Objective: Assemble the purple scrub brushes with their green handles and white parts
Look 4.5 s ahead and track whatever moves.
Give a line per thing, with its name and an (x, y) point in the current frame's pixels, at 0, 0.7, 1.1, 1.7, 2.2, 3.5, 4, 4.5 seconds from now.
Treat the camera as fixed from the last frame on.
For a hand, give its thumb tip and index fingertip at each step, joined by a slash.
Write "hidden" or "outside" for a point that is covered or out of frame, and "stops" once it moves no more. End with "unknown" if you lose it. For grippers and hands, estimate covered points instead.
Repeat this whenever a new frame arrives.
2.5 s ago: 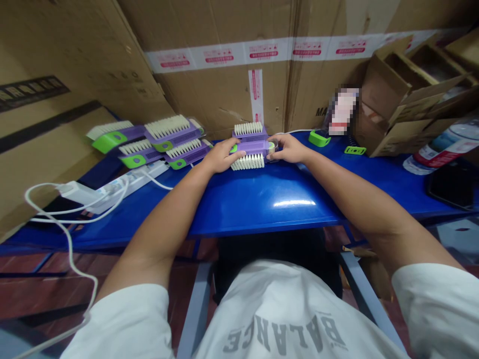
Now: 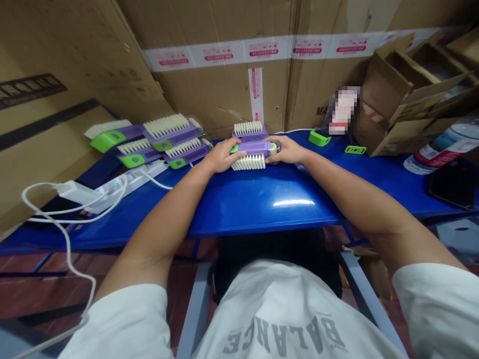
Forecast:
right hand: (264, 165)/(258, 148) (259, 149)/(257, 148) (261, 149)/(258, 147) (261, 162)/(258, 149) (261, 159)/(260, 148) (267, 158)/(267, 142) stops

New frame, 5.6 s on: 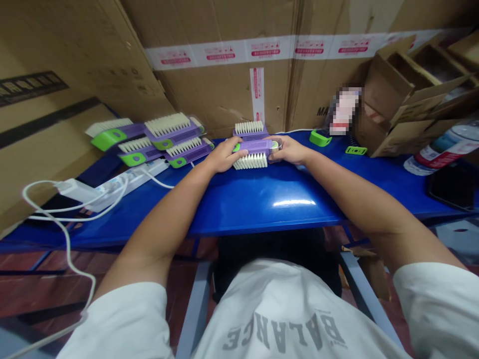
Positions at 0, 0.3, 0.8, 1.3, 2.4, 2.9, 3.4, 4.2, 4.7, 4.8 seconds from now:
left hand: (248, 152)/(244, 147) (247, 151)/(243, 147) (247, 151)/(244, 147) (248, 151)/(244, 147) (248, 152)/(244, 146) (248, 151)/(244, 145) (248, 150)/(247, 142) (249, 169)/(250, 137) (247, 163)/(247, 136) (247, 162)/(247, 135)
right hand: (268, 162)/(262, 146) (268, 163)/(261, 147) (268, 163)/(261, 146) (266, 163)/(262, 146) (266, 164)/(261, 147) (266, 164)/(262, 147) (266, 163)/(263, 143) (262, 157)/(263, 140) stops

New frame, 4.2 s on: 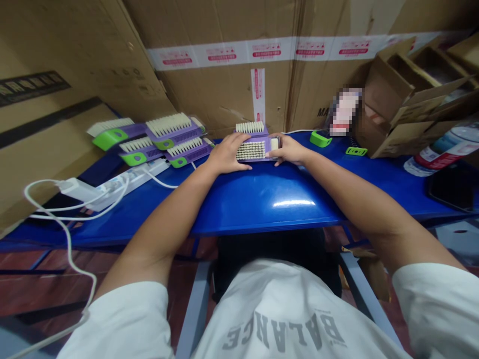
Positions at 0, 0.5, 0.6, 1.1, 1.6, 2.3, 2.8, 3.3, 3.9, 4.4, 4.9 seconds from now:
purple scrub brush with green handle: (253, 150) (252, 149) (251, 149) (237, 153) (218, 158) (206, 168) (192, 166) (186, 166) stops
purple scrub brush with green handle: (174, 130) (174, 130) (174, 130) (174, 130) (174, 130) (174, 130) (181, 129) (184, 130) (207, 130) stops
left hand: (249, 169)/(250, 137) (247, 163)/(248, 136) (247, 162)/(247, 136) (237, 162)/(238, 138) (217, 166)/(217, 149) (215, 171)/(201, 157) (196, 167)/(199, 144) (196, 170)/(190, 148) (243, 155)/(246, 144) (251, 143)/(255, 128) (251, 148)/(249, 129)
right hand: (262, 157)/(264, 140) (261, 157)/(265, 146) (261, 156)/(265, 146) (272, 156)/(267, 142) (271, 157)/(266, 146) (271, 157)/(265, 147) (271, 157)/(266, 148) (271, 156)/(268, 140) (285, 147)/(293, 137) (292, 145)/(306, 134) (291, 145)/(304, 135)

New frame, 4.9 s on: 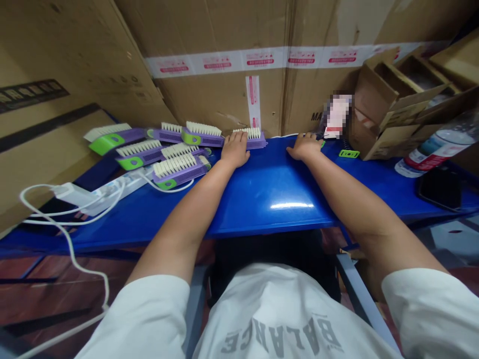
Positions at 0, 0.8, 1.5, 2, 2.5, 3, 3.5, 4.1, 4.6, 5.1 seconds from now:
purple scrub brush body: (248, 139) (254, 146) (264, 153) (257, 152) (255, 151) (255, 152) stops
green plastic handle: (317, 144) (314, 144) hidden hidden (284, 148) (278, 143) (276, 143) (279, 147) (279, 150) (279, 152)
small white brush part: hidden (222, 151) (213, 158) stops
left hand: (248, 151)/(245, 133) (254, 150)/(248, 134) (255, 158)/(267, 147) (258, 159)/(254, 142) (251, 165)/(250, 138) (252, 164)/(244, 137) (249, 169)/(250, 143) stops
right hand: (287, 148)/(299, 138) (285, 150)/(294, 139) (285, 150)/(292, 140) (285, 150)/(292, 139) (280, 152)/(276, 144) (283, 154)/(277, 143) (283, 148)/(272, 137) (277, 157)/(269, 142) (277, 165)/(267, 146) (275, 168)/(267, 148)

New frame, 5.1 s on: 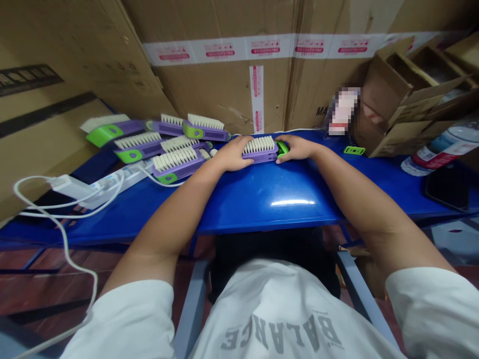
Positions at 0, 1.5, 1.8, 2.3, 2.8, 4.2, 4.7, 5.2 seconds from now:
right hand: (277, 164)/(270, 143) (272, 168)/(269, 148) (272, 168)/(268, 149) (272, 168)/(263, 145) (271, 168)/(263, 143) (274, 170)/(268, 153) (274, 171)/(265, 152) (284, 170)/(281, 157)

